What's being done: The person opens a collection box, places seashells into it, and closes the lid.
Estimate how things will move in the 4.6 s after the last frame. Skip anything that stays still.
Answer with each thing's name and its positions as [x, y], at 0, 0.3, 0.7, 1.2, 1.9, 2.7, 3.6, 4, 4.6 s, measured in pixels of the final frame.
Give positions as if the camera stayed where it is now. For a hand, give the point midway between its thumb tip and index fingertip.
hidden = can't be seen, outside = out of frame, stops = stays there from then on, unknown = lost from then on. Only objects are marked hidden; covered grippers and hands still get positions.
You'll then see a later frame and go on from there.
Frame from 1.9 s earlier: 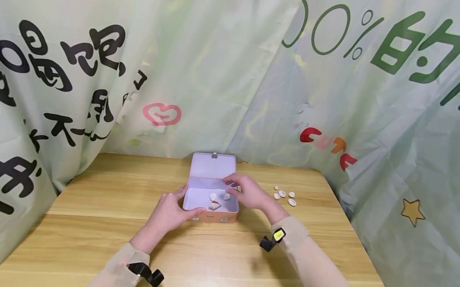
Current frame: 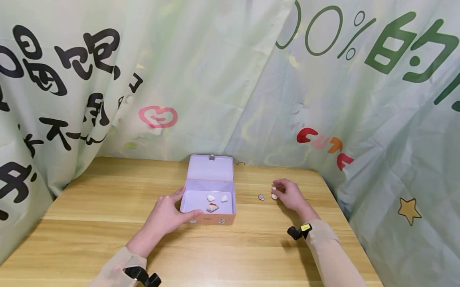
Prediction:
tiny white seashell: [274, 188] [273, 188] [273, 189] [271, 186] [257, 180] [233, 181] [215, 189] [213, 192] [194, 202]
right hand: [277, 187] [277, 189] [277, 191] [274, 187] [258, 181] [234, 184] [215, 192] [214, 193] [220, 191]

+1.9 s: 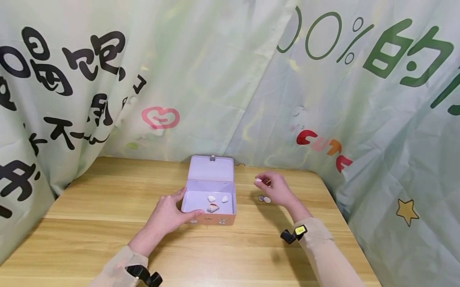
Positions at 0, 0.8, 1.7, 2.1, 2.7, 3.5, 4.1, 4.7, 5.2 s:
tiny white seashell: [258, 180] [235, 182] [216, 189] [214, 193] [195, 203] stops
right hand: [259, 182] [235, 184] [216, 192] [215, 193] [221, 191] [262, 192] [263, 198] [260, 198] [261, 191]

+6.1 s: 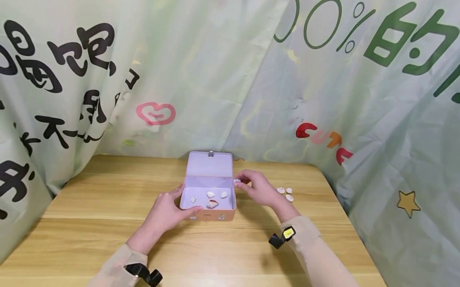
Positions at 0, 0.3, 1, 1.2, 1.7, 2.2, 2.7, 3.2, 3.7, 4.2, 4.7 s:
gray-brown round seashell: [236, 182] [226, 183] [215, 188] [214, 190] [214, 192] [215, 192] stops
small white oval seashell: [267, 194] [267, 194] [267, 194] [267, 194] [267, 194] [267, 194] [267, 194] [267, 194] [267, 194] [268, 193] [261, 185]
right hand: [238, 184] [227, 185] [215, 192] [215, 193] [214, 193] [215, 191] [230, 184] [267, 190] [269, 195] [269, 195] [262, 186]

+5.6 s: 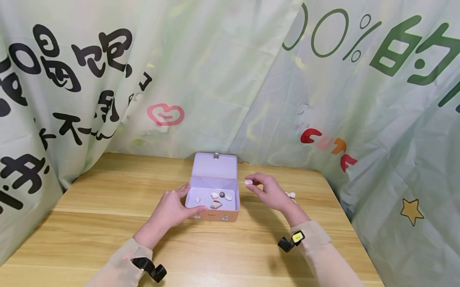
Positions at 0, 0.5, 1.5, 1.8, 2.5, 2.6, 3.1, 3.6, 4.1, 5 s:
small white oval seashell: [249, 183] [236, 182] [217, 186] [217, 187] [217, 188] stops
right hand: [249, 183] [237, 184] [218, 188] [218, 189] [216, 191] [216, 191] [216, 192] [218, 189] [233, 184] [271, 185]

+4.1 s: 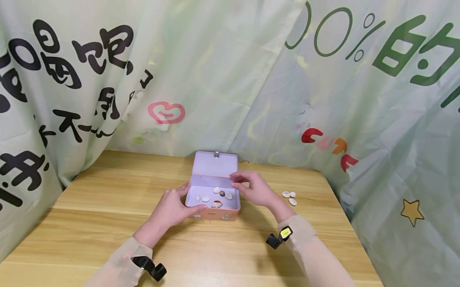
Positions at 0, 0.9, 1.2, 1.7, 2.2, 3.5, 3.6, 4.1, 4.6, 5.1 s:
white cowrie seashell: [285, 194] hidden hidden [286, 194] [286, 194] [263, 178] [259, 177] [244, 177] [230, 180] [221, 185]
right hand: [234, 183] [272, 184] [280, 186] [289, 192] [287, 196] [264, 179] [261, 179] [245, 178] [231, 182] [223, 187]

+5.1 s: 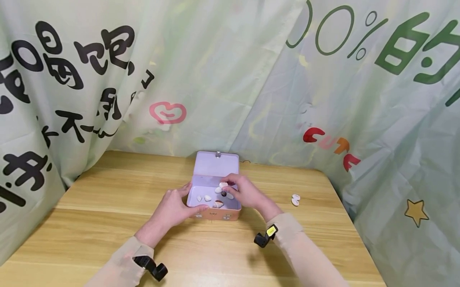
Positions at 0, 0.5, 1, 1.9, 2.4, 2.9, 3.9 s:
white cowrie seashell: [223, 185] [221, 187] [220, 195] stops
right hand: [225, 187] [223, 191] [223, 189] [262, 184] [288, 191] [295, 199] [300, 198]

